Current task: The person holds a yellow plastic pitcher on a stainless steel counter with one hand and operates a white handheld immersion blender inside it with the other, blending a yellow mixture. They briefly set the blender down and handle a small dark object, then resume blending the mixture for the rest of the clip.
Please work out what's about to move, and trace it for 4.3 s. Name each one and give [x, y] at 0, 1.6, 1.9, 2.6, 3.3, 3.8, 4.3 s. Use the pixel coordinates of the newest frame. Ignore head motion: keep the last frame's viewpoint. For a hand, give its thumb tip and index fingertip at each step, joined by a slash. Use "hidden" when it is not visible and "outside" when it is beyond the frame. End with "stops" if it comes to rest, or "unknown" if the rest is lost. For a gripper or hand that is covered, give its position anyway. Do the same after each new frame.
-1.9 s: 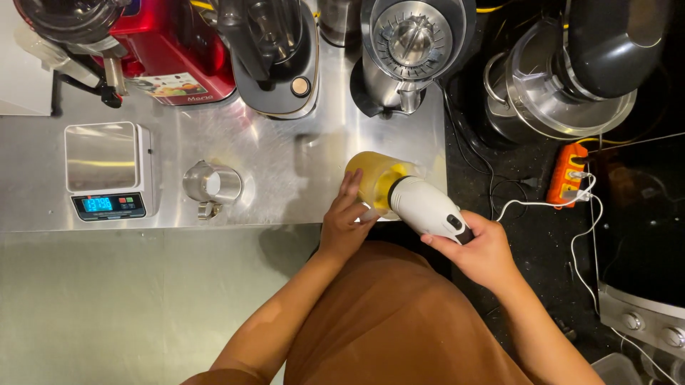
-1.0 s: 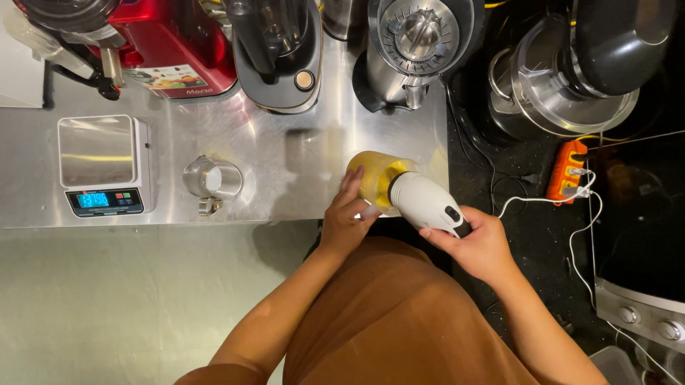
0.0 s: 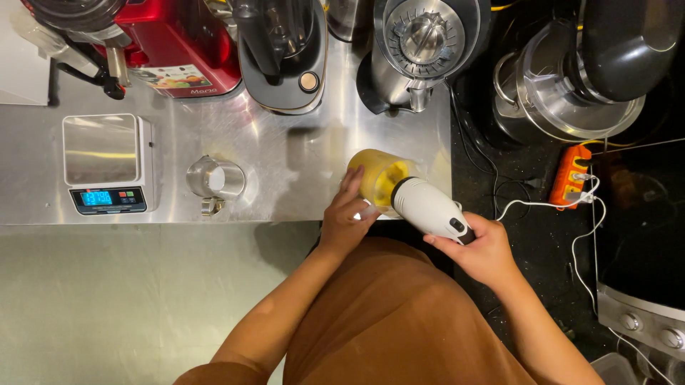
clear plastic pitcher with yellow mixture: [383, 180] hidden [375, 176] [400, 172] [394, 173] stops
white electric hand mixer: [430, 210] hidden [416, 178] [438, 197] [433, 193] [432, 194] [428, 189]

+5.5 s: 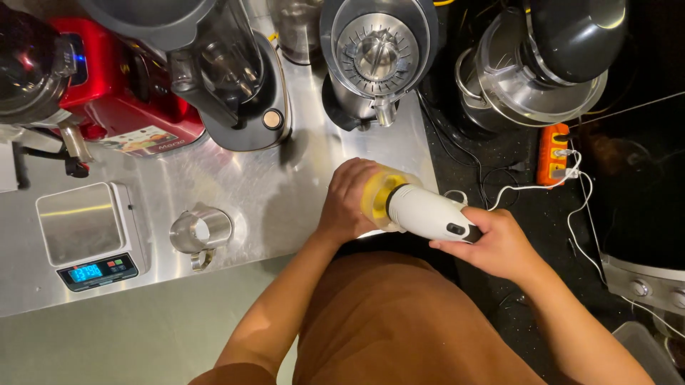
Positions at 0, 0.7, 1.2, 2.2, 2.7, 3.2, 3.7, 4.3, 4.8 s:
clear plastic pitcher with yellow mixture: [386, 199] [384, 198] [385, 205] [382, 210] [383, 220] stops
left hand: [395, 219]/[378, 170] [389, 214]/[369, 171] [389, 219]/[371, 174] [378, 234]/[377, 179] [373, 248]/[386, 190] [373, 245]/[385, 190] stops
right hand: [438, 246]/[446, 229] [445, 254]/[450, 234] [446, 259]/[454, 241] [442, 251]/[444, 232] [434, 251]/[435, 235] [432, 251]/[434, 234] [431, 253]/[434, 237] [431, 253]/[435, 238] [444, 246]/[441, 235]

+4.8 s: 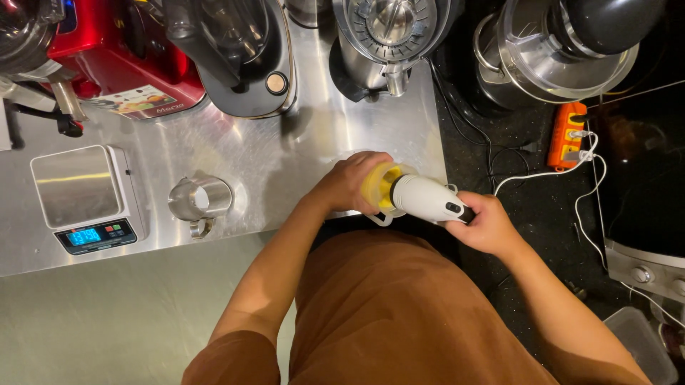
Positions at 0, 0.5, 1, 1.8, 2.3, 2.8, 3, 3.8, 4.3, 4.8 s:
right hand: [448, 222]/[446, 211] [448, 221]/[447, 211] [446, 221]/[447, 212] [450, 221]/[452, 215] [447, 221]/[450, 213] [447, 222]/[448, 214] [447, 222]/[448, 214] [448, 221]/[451, 215] [451, 219]/[450, 217] [457, 207]/[461, 221]

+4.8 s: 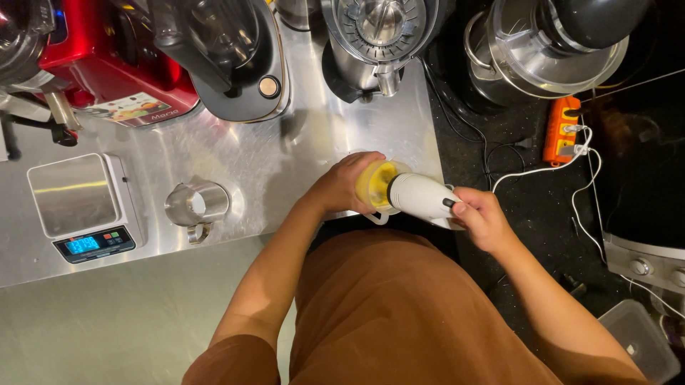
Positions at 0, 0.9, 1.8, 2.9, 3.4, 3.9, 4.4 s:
clear plastic pitcher with yellow mixture: [382, 186] [384, 188] [385, 180] [385, 182] [385, 173] stops
white electric hand mixer: [423, 197] [422, 196] [426, 195] [425, 196] [435, 192] [438, 192] [450, 178]
left hand: [370, 213]/[381, 157] [373, 213]/[384, 159] [377, 204]/[379, 152] [375, 203]/[377, 155] [388, 194]/[370, 142] [383, 194]/[363, 139] [375, 208]/[384, 147]
right hand: [454, 204]/[459, 218] [462, 204]/[453, 215] [443, 216]/[446, 211] [442, 216]/[444, 206] [452, 216]/[456, 205] [455, 218]/[463, 212] [470, 188]/[462, 175]

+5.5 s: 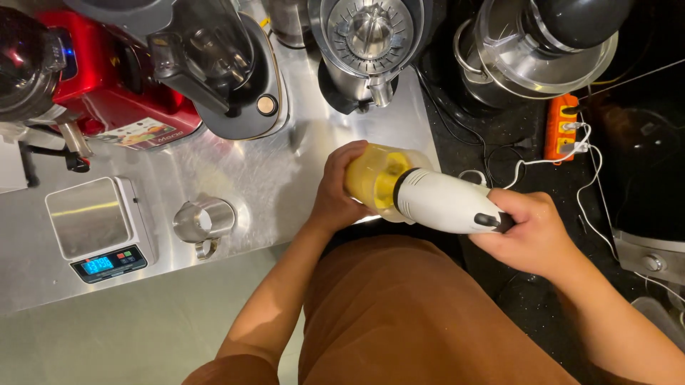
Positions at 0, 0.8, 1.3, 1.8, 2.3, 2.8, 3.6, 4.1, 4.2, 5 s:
white electric hand mixer: [447, 203] [448, 205] [443, 204] [442, 206] [444, 207] [451, 208] [451, 210] [446, 211] [444, 213] [437, 215]
left hand: [384, 207]/[365, 151] [381, 185]/[355, 151] [385, 190]/[357, 148] [387, 192]/[358, 150] [384, 203]/[362, 152] [376, 216]/[361, 155] [373, 222]/[361, 156] [357, 222]/[356, 154] [352, 215]/[356, 151] [333, 161]/[359, 143]
right hand: [470, 226]/[476, 217] [465, 229]/[477, 227] [461, 229]/[471, 224] [460, 231]/[466, 224] [459, 231]/[468, 226] [472, 232]/[473, 222] [472, 235]/[474, 225] [470, 238]/[475, 230] [464, 239]/[468, 228] [454, 241]/[461, 234]

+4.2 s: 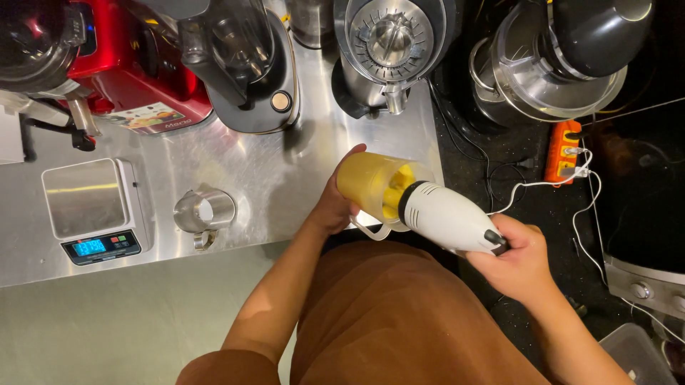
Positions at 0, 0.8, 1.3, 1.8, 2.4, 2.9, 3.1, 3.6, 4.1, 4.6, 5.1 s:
clear plastic pitcher with yellow mixture: [380, 187] [382, 184] [383, 183] [383, 175] [382, 175] [380, 175] [381, 172] [386, 181] [391, 182] [380, 180] [376, 175]
white electric hand mixer: [448, 219] [441, 221] [439, 220] [437, 213] [434, 214] [435, 214] [434, 212] [441, 219] [445, 218] [425, 227] [426, 217]
left hand: [358, 213]/[365, 150] [342, 157]/[369, 142] [343, 157]/[368, 142] [344, 149]/[374, 136] [341, 147]/[374, 135] [345, 149]/[373, 135] [346, 148]/[373, 135] [351, 161]/[377, 141] [355, 162]/[379, 145] [343, 151]/[373, 140] [337, 153]/[364, 139]
right hand: [467, 247]/[472, 236] [456, 248]/[463, 242] [452, 246]/[459, 240] [448, 238]/[460, 239] [448, 241]/[456, 236] [447, 239]/[456, 236] [446, 239]/[456, 235] [454, 248]/[457, 233] [456, 247]/[464, 237] [433, 257]/[442, 255] [440, 245]/[449, 239]

